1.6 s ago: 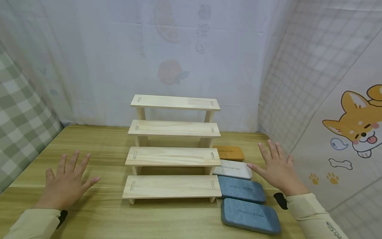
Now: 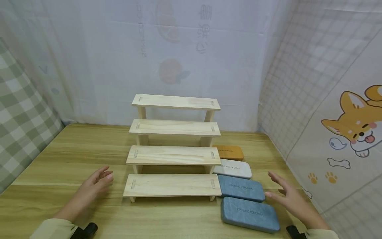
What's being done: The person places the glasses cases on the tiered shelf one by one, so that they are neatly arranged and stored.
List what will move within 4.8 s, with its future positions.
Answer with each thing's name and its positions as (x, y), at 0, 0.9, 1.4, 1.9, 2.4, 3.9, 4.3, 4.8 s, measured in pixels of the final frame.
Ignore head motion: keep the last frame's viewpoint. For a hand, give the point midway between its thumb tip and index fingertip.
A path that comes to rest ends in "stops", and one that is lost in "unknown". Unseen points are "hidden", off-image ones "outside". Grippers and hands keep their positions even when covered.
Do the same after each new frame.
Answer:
blue glasses case: (250, 214) (250, 214) (249, 213) (250, 213) (250, 214) (241, 141) (231, 123) (210, 103)
left hand: (111, 171) (128, 177) (131, 179) (133, 181) stops
right hand: (272, 182) (274, 207) (271, 214) (272, 218) (272, 218) (262, 145) (251, 124) (230, 105)

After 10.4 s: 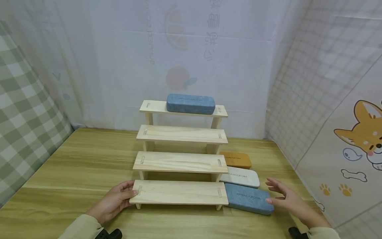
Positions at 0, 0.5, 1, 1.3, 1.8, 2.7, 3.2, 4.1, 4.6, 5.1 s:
blue glasses case: (249, 199) (249, 199) (249, 198) (249, 199) (249, 199) (263, 187) (262, 169) (236, 139) (220, 131) (207, 129)
right hand: (271, 188) (269, 196) (267, 201) (267, 202) (267, 202) (285, 192) (284, 173) (255, 143) (239, 134) (225, 130)

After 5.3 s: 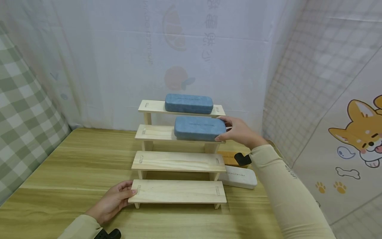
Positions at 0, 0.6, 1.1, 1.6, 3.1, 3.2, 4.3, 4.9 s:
blue glasses case: (200, 127) (191, 129) stops
right hand: (218, 129) (210, 129) (207, 128) (207, 128) (237, 139) (240, 142) (254, 169) (253, 175)

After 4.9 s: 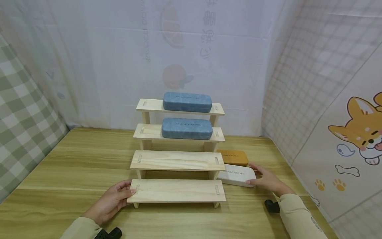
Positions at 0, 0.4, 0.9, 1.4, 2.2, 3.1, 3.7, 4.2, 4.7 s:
white glasses case: (237, 175) (237, 175) (237, 175) (240, 175) (254, 169) (255, 161) (237, 159) (222, 157) (206, 156)
right hand: (252, 174) (251, 177) (251, 177) (256, 177) (275, 172) (275, 164) (258, 160) (242, 159) (226, 157)

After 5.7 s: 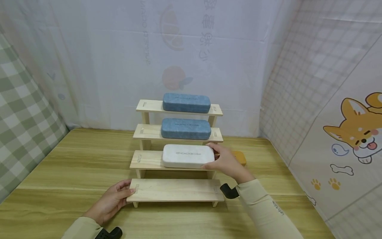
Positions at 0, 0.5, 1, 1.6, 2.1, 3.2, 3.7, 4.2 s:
orange glasses case: (239, 157) (239, 157) (239, 157) (239, 157) (239, 157) (239, 157) (239, 157) (231, 153)
right hand: (207, 157) (204, 157) (204, 157) (205, 156) (223, 154) (241, 151) (241, 155) (242, 158)

